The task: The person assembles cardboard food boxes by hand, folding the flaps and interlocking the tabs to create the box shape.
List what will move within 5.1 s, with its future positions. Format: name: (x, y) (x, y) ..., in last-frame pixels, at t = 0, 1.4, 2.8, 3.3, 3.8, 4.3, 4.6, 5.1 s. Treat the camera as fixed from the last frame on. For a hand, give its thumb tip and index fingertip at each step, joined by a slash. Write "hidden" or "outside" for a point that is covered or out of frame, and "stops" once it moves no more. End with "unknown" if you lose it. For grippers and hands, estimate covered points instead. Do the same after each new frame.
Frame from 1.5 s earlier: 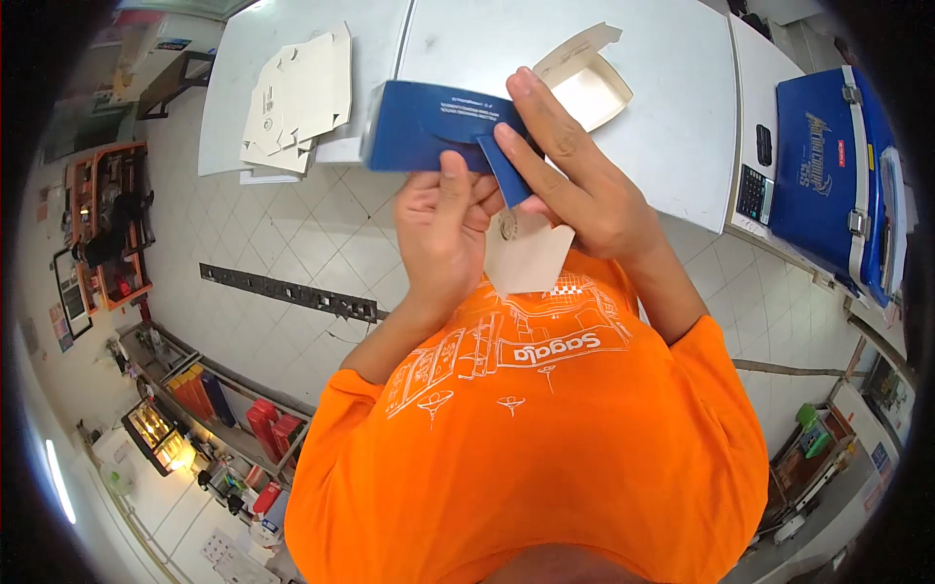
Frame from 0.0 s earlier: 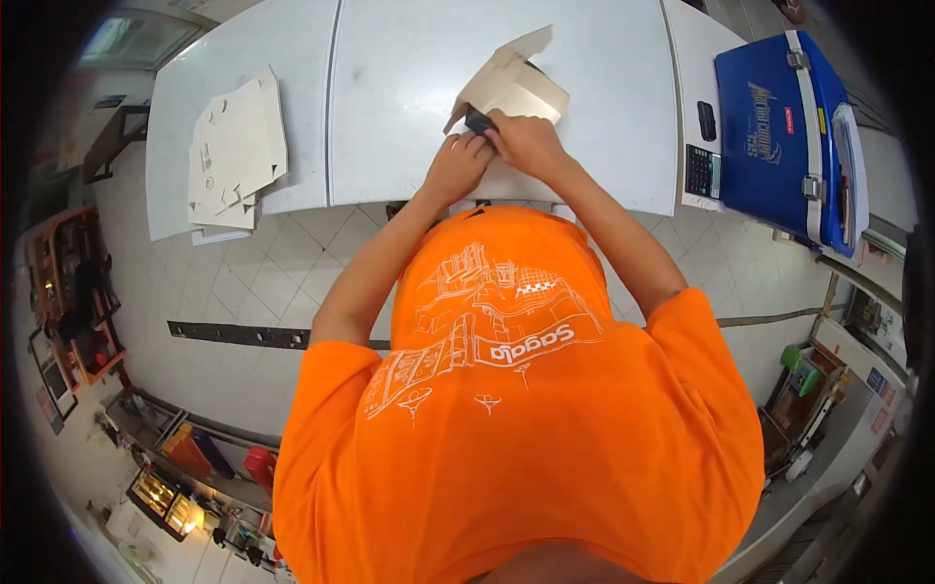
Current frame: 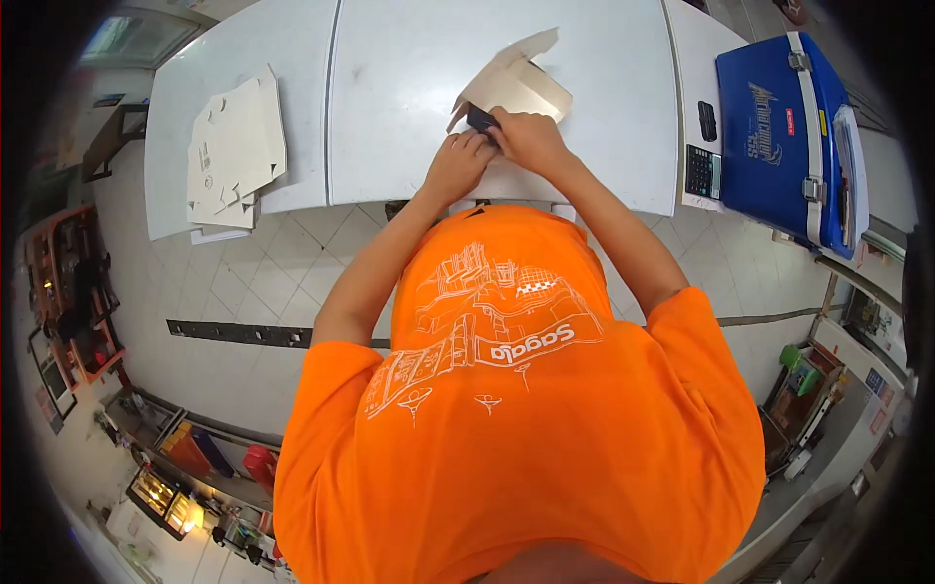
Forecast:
blue cardboard food box: (541, 93) hidden (512, 155) (497, 185) (494, 189) (492, 201) (484, 199) (484, 199)
blue cardboard food box: (513, 88) (529, 91) (510, 125) (496, 155) (494, 156) (489, 168) (481, 162) (480, 161)
left hand: (481, 155)/(490, 144) (489, 150)/(504, 138) (503, 185)/(515, 155) (497, 237)/(501, 138) (483, 228)/(494, 160) (488, 244)/(502, 189) (500, 262)/(509, 199) (498, 260)/(504, 201)
right hand: (489, 128)/(497, 122) (499, 125)/(499, 111) (517, 178)/(510, 125) (524, 169)/(504, 138) (511, 172)/(492, 142) (511, 172)/(489, 161) (506, 167)/(482, 159) (517, 168)/(497, 154)

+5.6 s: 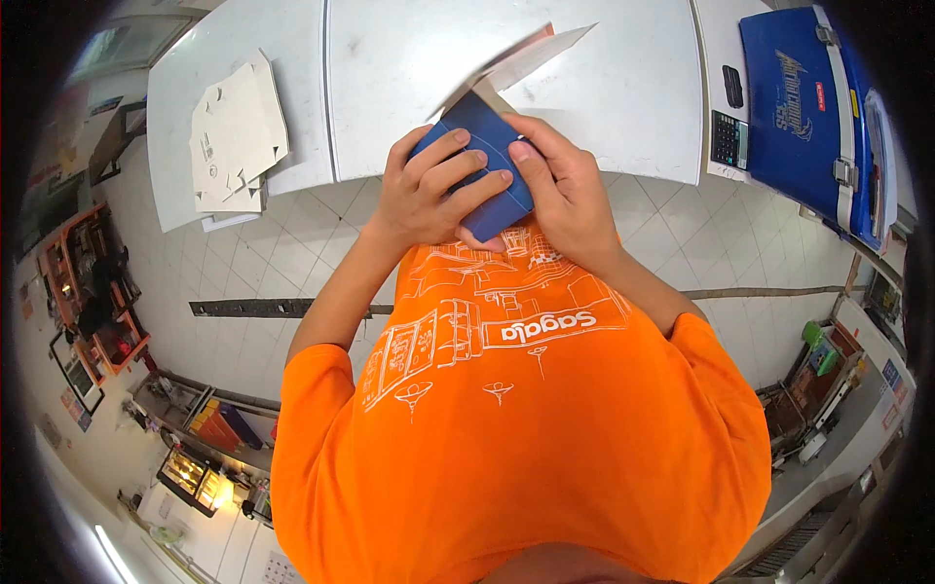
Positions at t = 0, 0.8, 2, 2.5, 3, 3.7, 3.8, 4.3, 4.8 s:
blue cardboard food box: (482, 178) (482, 181) (511, 185) (563, 149) (524, 176) hidden hidden hidden hidden
blue cardboard food box: (485, 128) (495, 122) (487, 114) (549, 109) (525, 134) (546, 53) (567, 64) (568, 73) (568, 73)
blue cardboard food box: (238, 130) (238, 130) (238, 130) (238, 130) (238, 130) (238, 130) (238, 130) (240, 128) (208, 135)
left hand: (508, 239)/(510, 177) (500, 239)/(498, 181) (387, 218)/(375, 125) (457, 128)/(505, 114) (526, 150)/(530, 150) (417, 91)/(404, 67) (350, 95)/(334, 82) (302, 106)/(284, 108) (205, 137)/(206, 148)
right hand: (518, 142)/(497, 124) (506, 158)/(480, 134) (647, 180)/(609, 68) (542, 189)/(579, 130) (514, 216)/(527, 197) (549, 118)/(601, 88) (557, 117)/(610, 98) (558, 171)/(599, 163) (427, 116)/(428, 105)

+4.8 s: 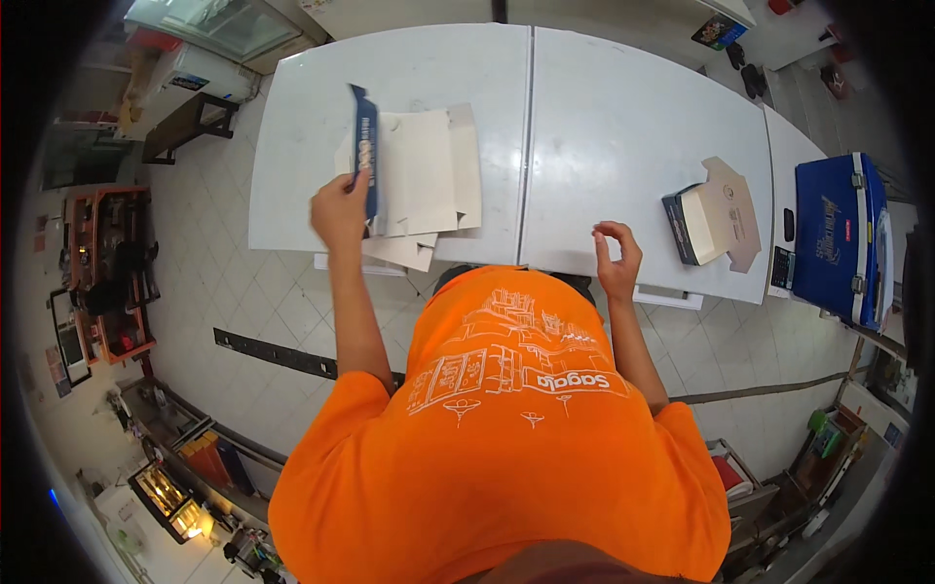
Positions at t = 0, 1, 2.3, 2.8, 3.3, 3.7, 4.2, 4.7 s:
blue cardboard food box: (383, 168) (330, 182) (489, 326) (527, 316) (653, 226) (644, 225) (662, 285) (671, 300)
left hand: (368, 168)/(359, 180) (414, 137)/(427, 125) (522, 283)/(532, 276) (519, 299)/(529, 255) (528, 212)/(521, 145) (543, 207)/(563, 207) (566, 271)/(574, 265) (602, 289)/(598, 293)
right hand: (600, 229)/(603, 221) (494, 157)/(473, 137) (538, 243)/(533, 233) (531, 289)/(521, 271) (623, 255)/(657, 227) (641, 261)/(663, 227) (640, 304)/(649, 289) (645, 296)/(641, 287)

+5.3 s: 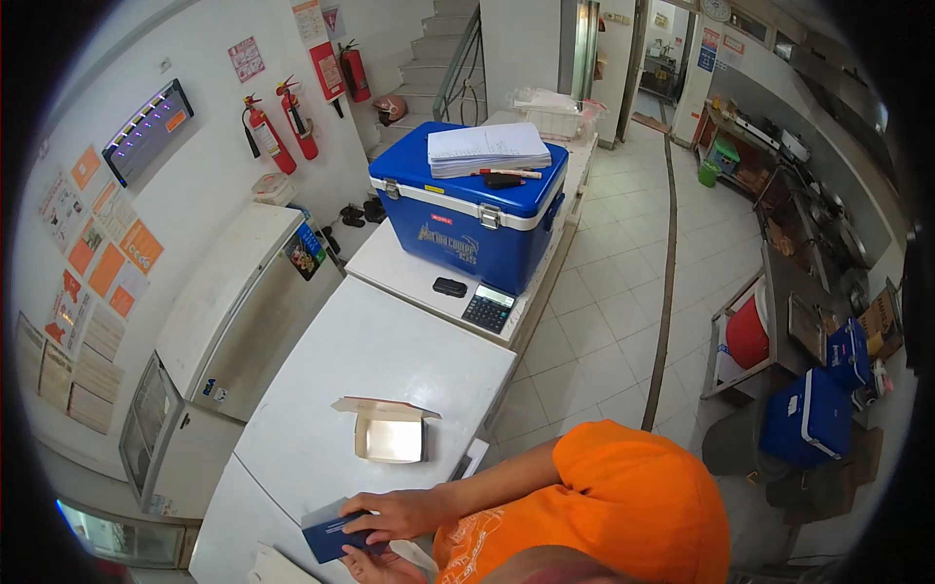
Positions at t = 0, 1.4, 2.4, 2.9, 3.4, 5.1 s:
blue cardboard food box: (348, 536) (306, 517) (315, 479) (362, 450) (386, 447) (385, 426)
left hand: (332, 544)/(336, 534) (333, 528)/(337, 516) (345, 508)/(311, 481) (409, 497)/(332, 466) (391, 469)/(390, 429) (424, 468)/(422, 459)
right hand: (381, 545)/(356, 532) (357, 525)/(337, 525) (358, 426)/(348, 416) (400, 379)/(397, 386) (432, 480)/(417, 449) (406, 455)/(402, 450)

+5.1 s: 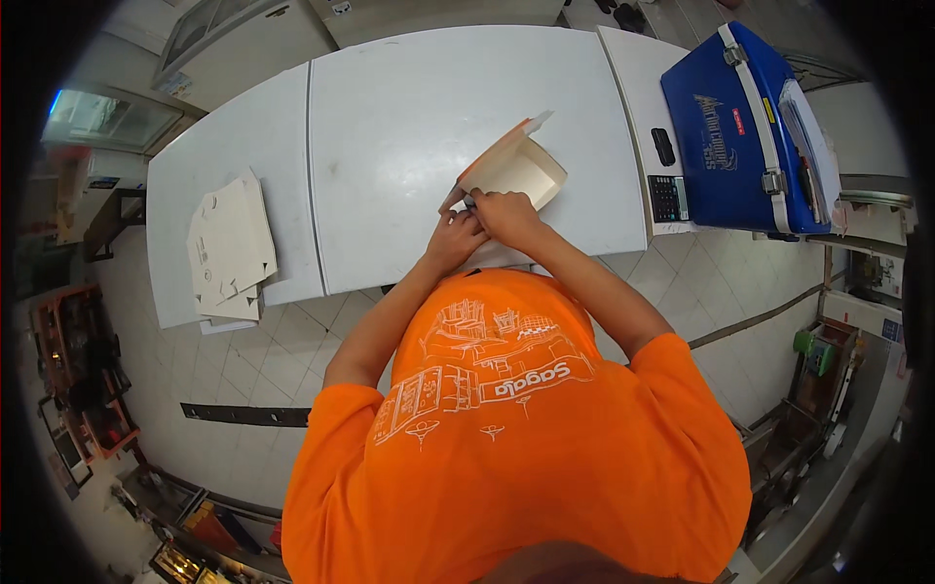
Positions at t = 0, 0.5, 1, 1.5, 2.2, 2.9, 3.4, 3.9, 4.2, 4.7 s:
blue cardboard food box: (511, 172) (510, 176) (508, 180) (500, 195) (514, 154) (501, 161) stops
blue cardboard food box: (231, 241) (231, 241) (231, 241) (231, 241) (231, 241) (221, 246) (228, 222) (340, 238) (370, 218) (357, 221)
left hand: (478, 232)/(487, 223) (476, 236)/(495, 221) (475, 233)/(487, 219) (481, 252)/(489, 237) (383, 222)/(377, 209) (231, 237)/(233, 243) (297, 297)/(297, 270) (324, 217)/(346, 214) (366, 261)/(366, 225) (358, 246)/(362, 224)
right hand: (484, 208)/(484, 201) (482, 208)/(482, 200) (463, 209)/(477, 213) (529, 154)/(533, 142) (551, 154)/(555, 151) (514, 235)/(505, 232) (279, 244)/(293, 174) (384, 220)/(395, 198) (456, 237)/(484, 227) (383, 184)/(394, 170)

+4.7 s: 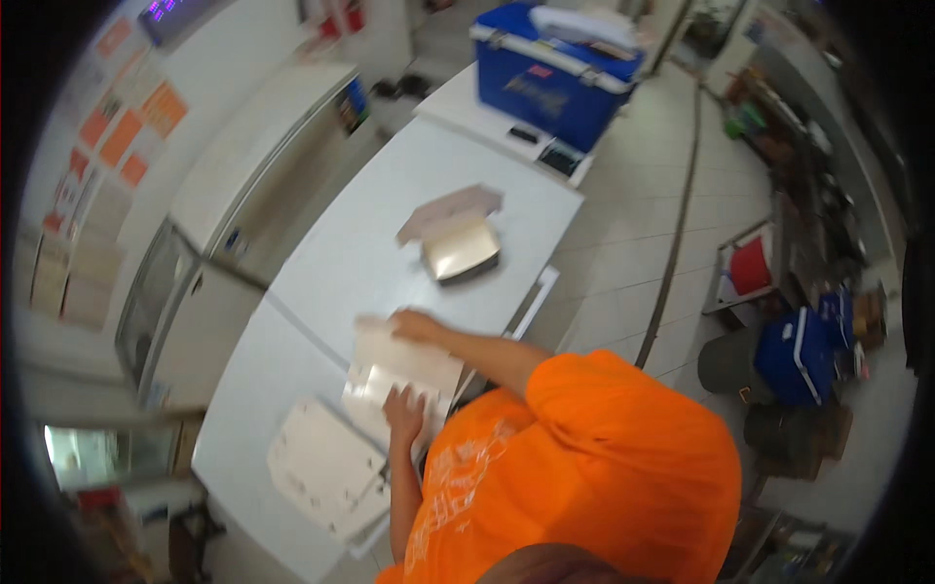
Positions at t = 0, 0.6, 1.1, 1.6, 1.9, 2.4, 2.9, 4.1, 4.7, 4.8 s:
blue cardboard food box: (402, 372) (355, 375) (402, 298) (472, 298) (505, 326) (486, 305) (446, 252) (486, 337) (419, 292) (419, 281)
left hand: (417, 393)/(404, 379) (357, 356)/(368, 343) (386, 316)/(402, 296) (467, 339)/(464, 336) (509, 336)/(497, 328) (491, 310)/(442, 311) (457, 322)/(407, 307) (484, 346)/(491, 342) (404, 312)/(405, 302) (406, 307)/(412, 297)
right hand: (392, 338)/(389, 324) (404, 356)/(385, 338) (432, 322)/(410, 306) (465, 297)/(443, 285) (501, 326)/(482, 327) (509, 322)/(471, 308) (494, 225)/(465, 229) (484, 315)/(473, 313) (468, 323)/(450, 303) (470, 320)/(456, 297)

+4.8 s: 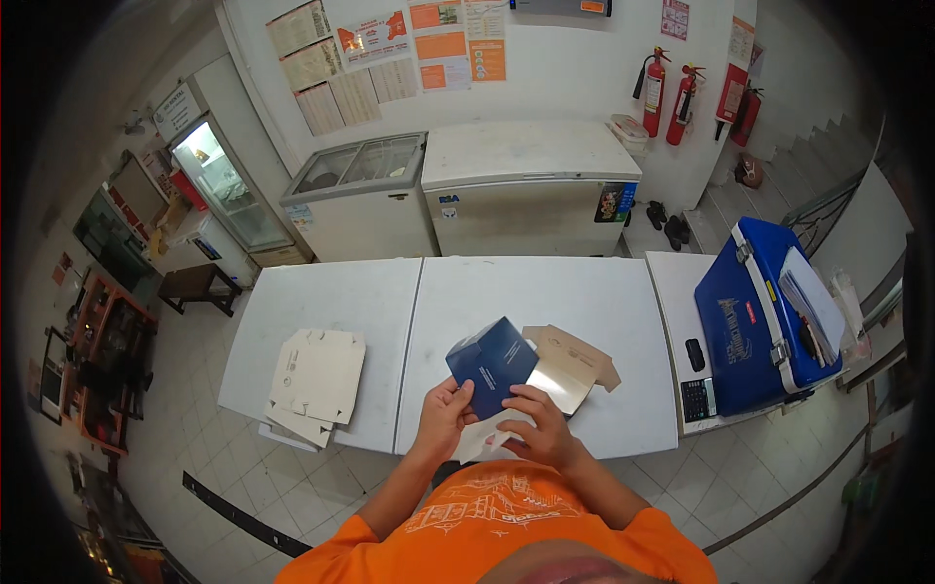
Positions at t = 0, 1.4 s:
blue cardboard food box: (491, 374) (568, 443)
left hand: (470, 377)/(483, 376) (477, 339)/(489, 331)
right hand: (493, 434)/(502, 411) (573, 465)/(577, 453)

